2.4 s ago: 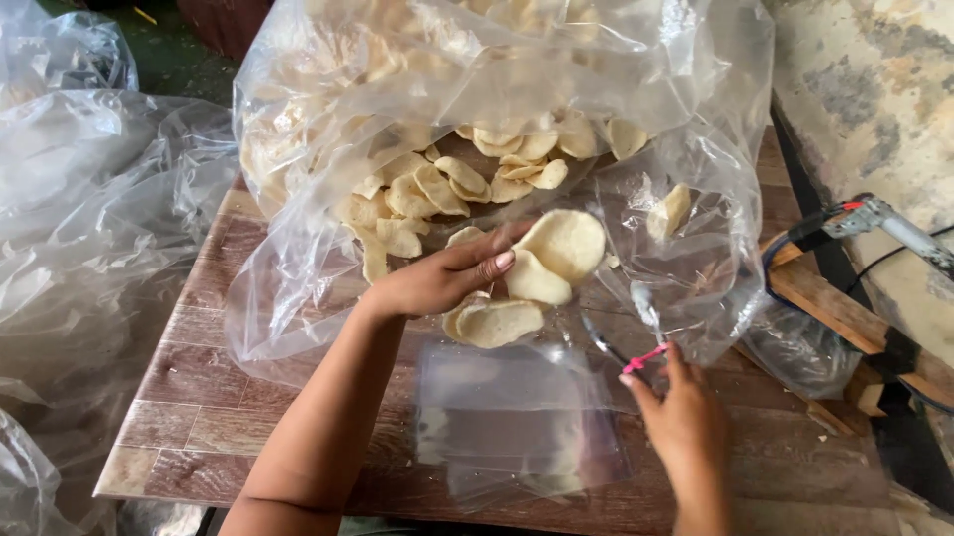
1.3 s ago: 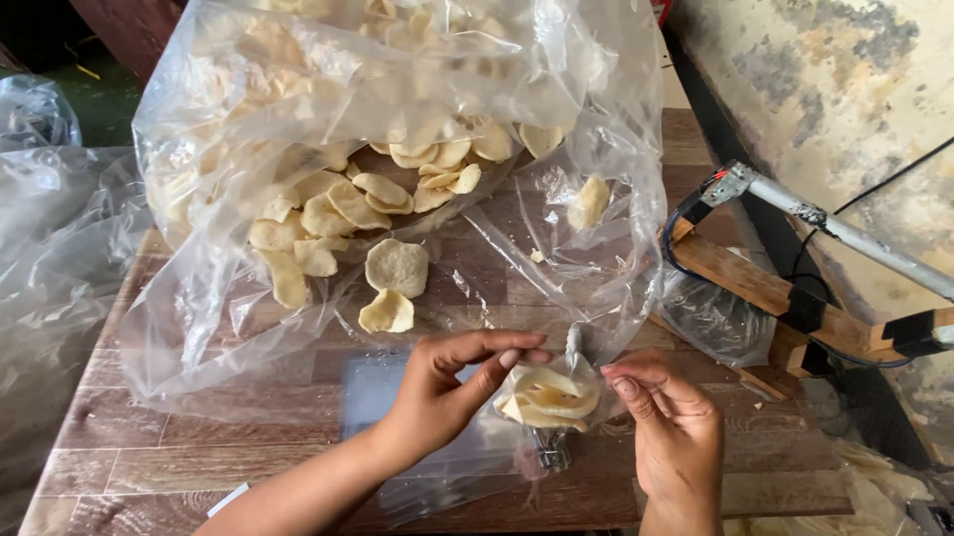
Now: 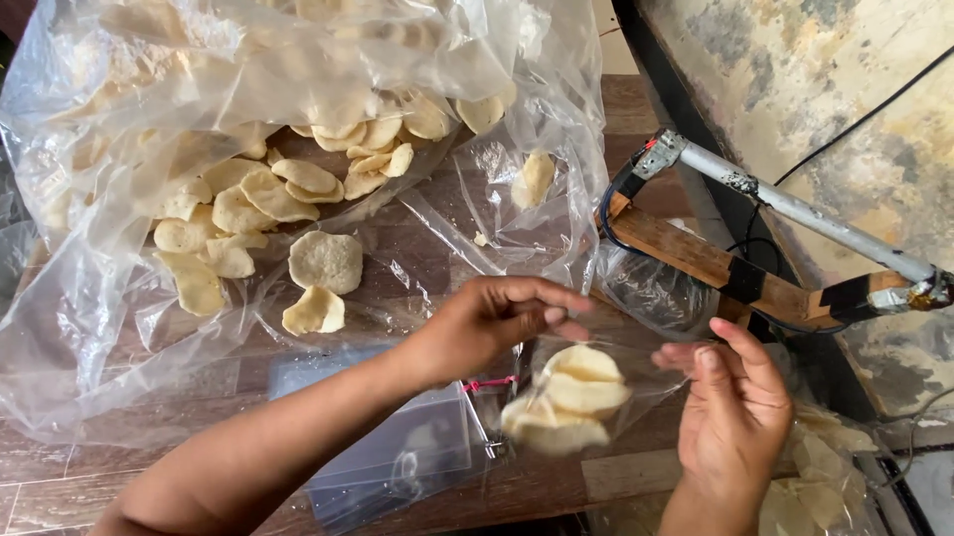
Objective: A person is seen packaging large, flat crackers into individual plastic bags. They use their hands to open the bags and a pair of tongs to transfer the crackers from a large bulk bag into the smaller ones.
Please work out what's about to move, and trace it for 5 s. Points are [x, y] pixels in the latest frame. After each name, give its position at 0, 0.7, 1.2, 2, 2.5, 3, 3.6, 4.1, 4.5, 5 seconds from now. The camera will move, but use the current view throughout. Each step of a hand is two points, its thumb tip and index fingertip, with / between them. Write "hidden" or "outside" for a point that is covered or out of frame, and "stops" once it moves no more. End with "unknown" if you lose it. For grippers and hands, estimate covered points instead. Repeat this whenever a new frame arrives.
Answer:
small clear bag of crackers: [574, 398] [685, 284] [696, 275] [612, 363] [578, 372] [571, 424] [705, 465] hidden hidden hidden
left hand: [550, 330]/[582, 309] [676, 215]/[677, 216] [696, 182]/[692, 185] [623, 295]/[622, 293] [566, 334]/[568, 329] [566, 398]/[548, 312] [598, 435]/[587, 371] [492, 498]/[504, 455] [394, 480]/[403, 437] [387, 482]/[395, 414]
right hand: [703, 360]/[715, 328] [795, 271]/[793, 267] [820, 244]/[806, 247] [672, 307]/[671, 312] [660, 347]/[641, 359] [597, 430]/[635, 376] [745, 490]/[750, 454] [746, 495]/[761, 473] [434, 468]/[418, 429] [446, 419]/[443, 418]

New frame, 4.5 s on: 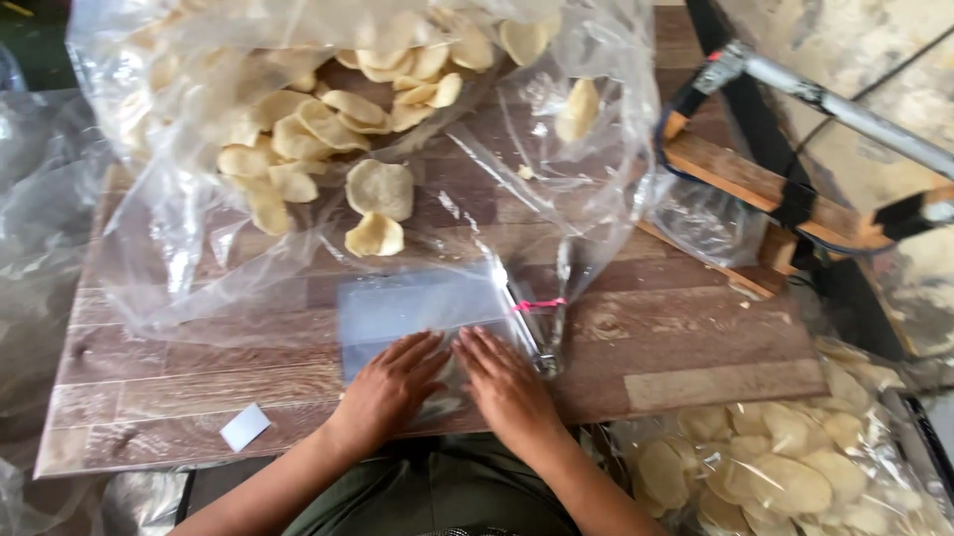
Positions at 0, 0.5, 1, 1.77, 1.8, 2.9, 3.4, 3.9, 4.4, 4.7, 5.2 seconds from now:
metal tongs with pink band: [537, 304] [537, 304] [537, 304] [537, 304] [537, 304] [537, 304] [573, 309] [442, 207] [491, 211] [468, 226] [410, 140]
small clear plastic bag: [444, 372] [447, 363] [434, 358] [442, 351] [444, 351] [409, 316] [126, 239] [195, 237] [335, 223] [332, 201] [260, 178]
round flat cracker: [379, 189] [379, 189] [379, 189] [379, 189] [379, 189] [379, 189] [379, 189] [379, 189] [414, 180] [406, 235] [265, 183]
left hand: [436, 388]/[444, 350] [432, 385]/[439, 326] [401, 335]/[392, 342] [452, 360]/[419, 363] [453, 361]/[419, 363] [377, 308]/[391, 283] [71, 214]/[69, 187] [154, 210]/[144, 166] [324, 187]/[324, 198] [390, 193]/[395, 171] [199, 110]/[224, 98]
right hand: [472, 379]/[458, 344] [484, 335]/[481, 334] [473, 340]/[472, 345] [449, 366]/[467, 370] [455, 358]/[469, 362] [539, 308]/[577, 272] [577, 341]/[597, 295] [457, 231]/[462, 196] [534, 233]/[516, 216] [503, 238]/[499, 224] [447, 162]/[442, 122]

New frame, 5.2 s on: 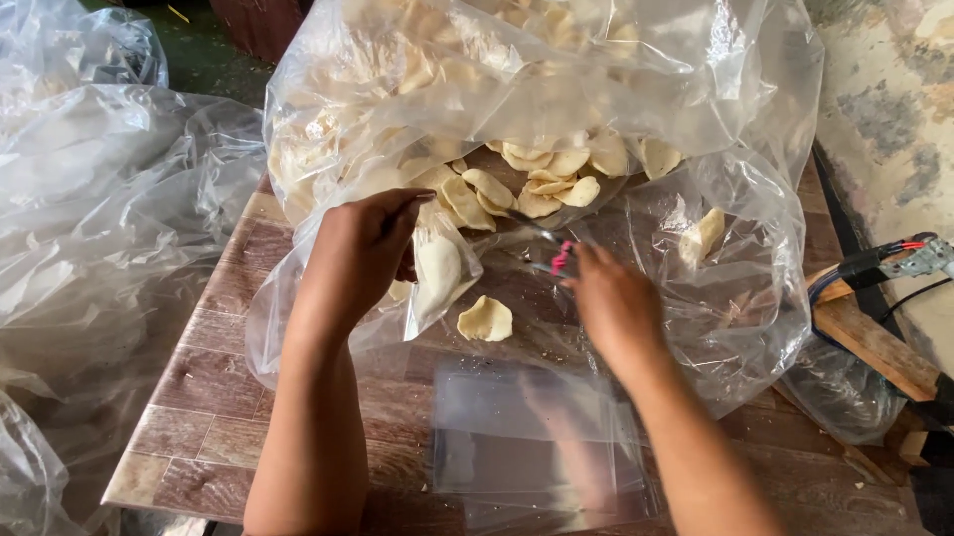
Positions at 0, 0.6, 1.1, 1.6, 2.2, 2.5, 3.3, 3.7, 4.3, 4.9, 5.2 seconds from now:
metal tongs with pink band: [555, 250] [619, 288] [620, 268] [535, 229] [677, 354] [649, 357] [678, 450] stops
small clear plastic bag: [441, 271] [444, 276] [459, 271] [439, 265] [466, 315] [493, 307] [594, 435] [641, 505] [677, 520] [743, 463] [831, 453]
round flat cracker: [437, 271] [434, 278] [448, 295] [422, 288] [451, 326] hidden hidden hidden hidden hidden hidden
large oval cracker: [489, 189] [527, 213] [468, 250] [445, 248] hidden hidden hidden hidden hidden hidden hidden
large oval cracker: hidden hidden [476, 199] [484, 191] [562, 291] [554, 316] hidden hidden hidden hidden hidden
left hand: [417, 209]/[433, 199] [451, 224]/[463, 215] [433, 214]/[451, 193] [403, 226]/[422, 208] [491, 257]/[504, 236] [545, 291]/[557, 259] [646, 372]/[671, 335] [636, 508]/[649, 466] [667, 507]/[681, 490] [720, 411]/[755, 403] [800, 394]/[819, 389]
right hand: [582, 277]/[586, 240] [652, 327]/[638, 290] [648, 317]/[644, 268] [554, 252]/[562, 237] [736, 394]/[711, 350] [712, 398]/[688, 356] [640, 458]/[670, 436] outside/[757, 514] [728, 528]/[715, 485] [866, 500]/[863, 446] outside

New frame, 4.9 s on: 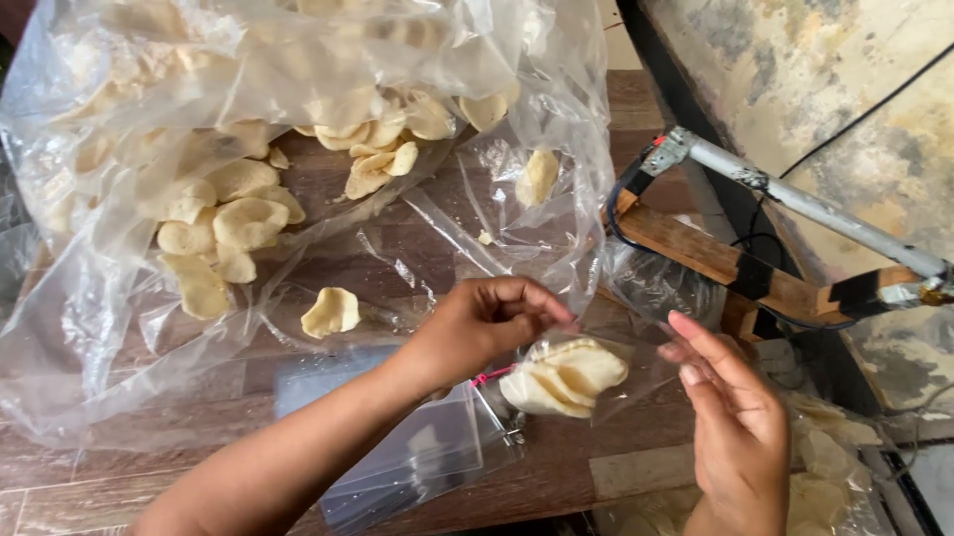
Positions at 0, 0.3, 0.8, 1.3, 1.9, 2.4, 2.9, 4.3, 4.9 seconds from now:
small clear plastic bag: [574, 375] [656, 338] [708, 296] [708, 293] [656, 372] [618, 416] [701, 467] hidden hidden
small clear plastic bag: hidden hidden hidden hidden hidden hidden hidden [417, 452] [401, 431]
left hand: [539, 333]/[565, 315] [618, 292]/[633, 282] [704, 201]/[707, 202] [709, 194]/[713, 201] [660, 321]/[663, 322] [602, 367]/[598, 311] [665, 467]/[654, 372] [397, 477]/[406, 440] [329, 385]/[325, 419]
right hand: [684, 373]/[676, 324] [760, 347]/[765, 338] [843, 258]/[833, 260] [845, 257]/[836, 258] [729, 324]/[722, 325] [647, 417]/[675, 369] [771, 484]/[776, 449] [445, 447]/[450, 443] [468, 380]/[468, 375]

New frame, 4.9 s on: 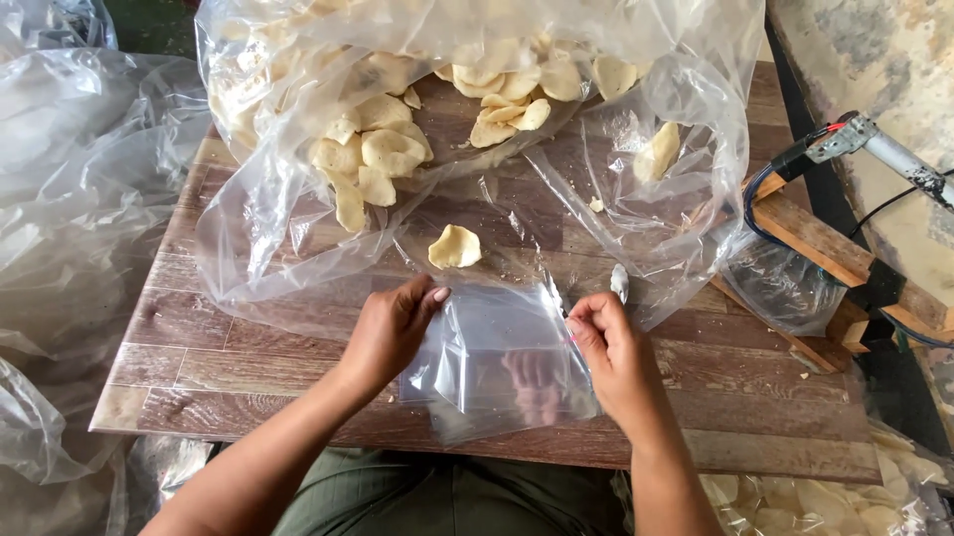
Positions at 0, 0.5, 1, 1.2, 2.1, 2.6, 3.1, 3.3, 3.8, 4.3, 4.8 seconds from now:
metal tongs with pink band: [584, 320] [584, 320] [584, 320] [598, 333] [363, 147] [530, 183] [596, 242] [586, 251] [605, 222] [543, 223] [537, 224]
small clear plastic bag: [504, 350] [517, 358] [461, 250] [356, 191] [191, 161] [258, 156] [430, 187] [448, 190] [458, 194] [443, 174] [424, 184]
round cupped cracker: hidden hidden hidden hidden hidden [494, 180] [504, 185] [514, 186] [527, 125] [470, 137] [460, 130]
left hand: [447, 297]/[438, 326] [528, 336]/[506, 334] [449, 231]/[466, 226] [308, 145]/[312, 110] [93, 127]/[84, 106] [217, 132]/[198, 87] [425, 154]/[439, 138] [443, 155]/[457, 145] [454, 168]/[452, 173] [479, 176]/[475, 168] [476, 165]/[469, 126]
right hand: [575, 318]/[574, 315] [530, 357]/[546, 371] [566, 345]/[640, 293] [584, 352]/[640, 297] [398, 152]/[401, 114] [557, 199]/[562, 150] [600, 275]/[620, 249] [587, 275]/[601, 260] [617, 263]/[616, 226] [578, 254]/[573, 217] [573, 257]/[564, 229]

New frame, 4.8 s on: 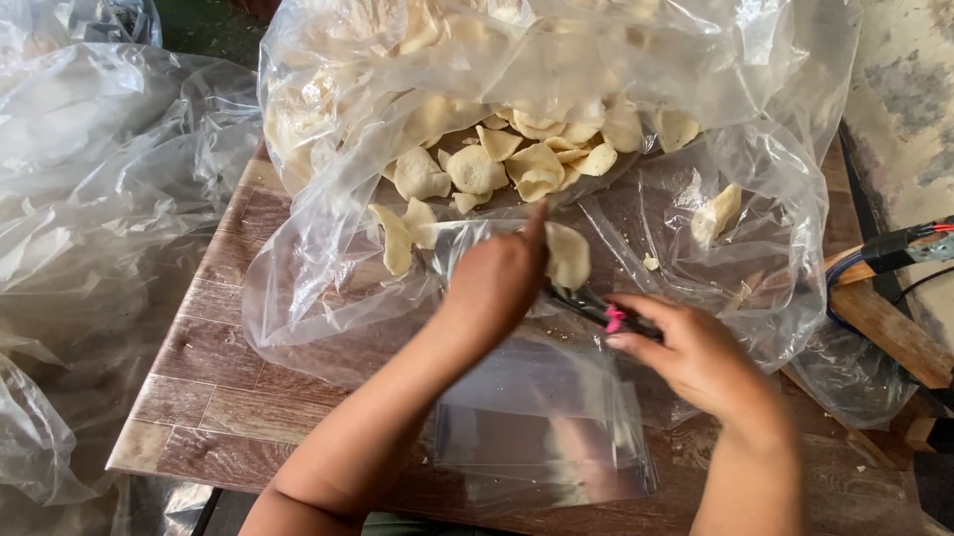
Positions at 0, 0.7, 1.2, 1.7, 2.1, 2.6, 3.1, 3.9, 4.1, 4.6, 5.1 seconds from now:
metal tongs with pink band: [599, 311] [627, 270] [613, 278] [675, 266] [563, 313] [644, 266] [643, 193] [660, 220] [669, 267] [650, 297] [639, 294]
small clear plastic bag: [480, 253] [495, 262] [492, 269] [497, 257] [501, 257] [492, 275] [478, 261] [482, 261] [471, 268] [422, 254] [458, 264]
small curled cracker: [503, 303] [503, 303] [503, 303] [503, 303] [503, 303] [540, 245] [480, 237] [487, 242] [485, 255] [488, 267] [492, 278]
round cupped cracker: [563, 256] [537, 209] [511, 241] [480, 250] [474, 266] [474, 286] [461, 284] [454, 290] [454, 294] [396, 252] [432, 268]
large wavy cracker: [535, 171] [535, 171] [535, 171] [535, 171] [535, 171] [535, 171] [535, 171] [558, 164] [527, 230] [537, 259] [571, 279]
left hand: [537, 240]/[532, 197] [501, 217]/[500, 188] [510, 243]/[542, 201] [482, 199]/[496, 167] [481, 202]/[496, 188] [498, 214]/[509, 195] [460, 192]/[473, 181] [476, 202]/[485, 188] [480, 202]/[488, 201] [514, 224]/[522, 193] [550, 252]/[554, 208]
right hand: [627, 340]/[618, 306] [659, 306]/[649, 255] [643, 303]/[634, 265] [704, 324]/[684, 244] [585, 340]/[581, 301] [678, 289]/[668, 236] [649, 227]/[660, 171] [678, 256]/[675, 207] [701, 309]/[686, 245] [694, 320]/[683, 278] [681, 321]/[675, 274]

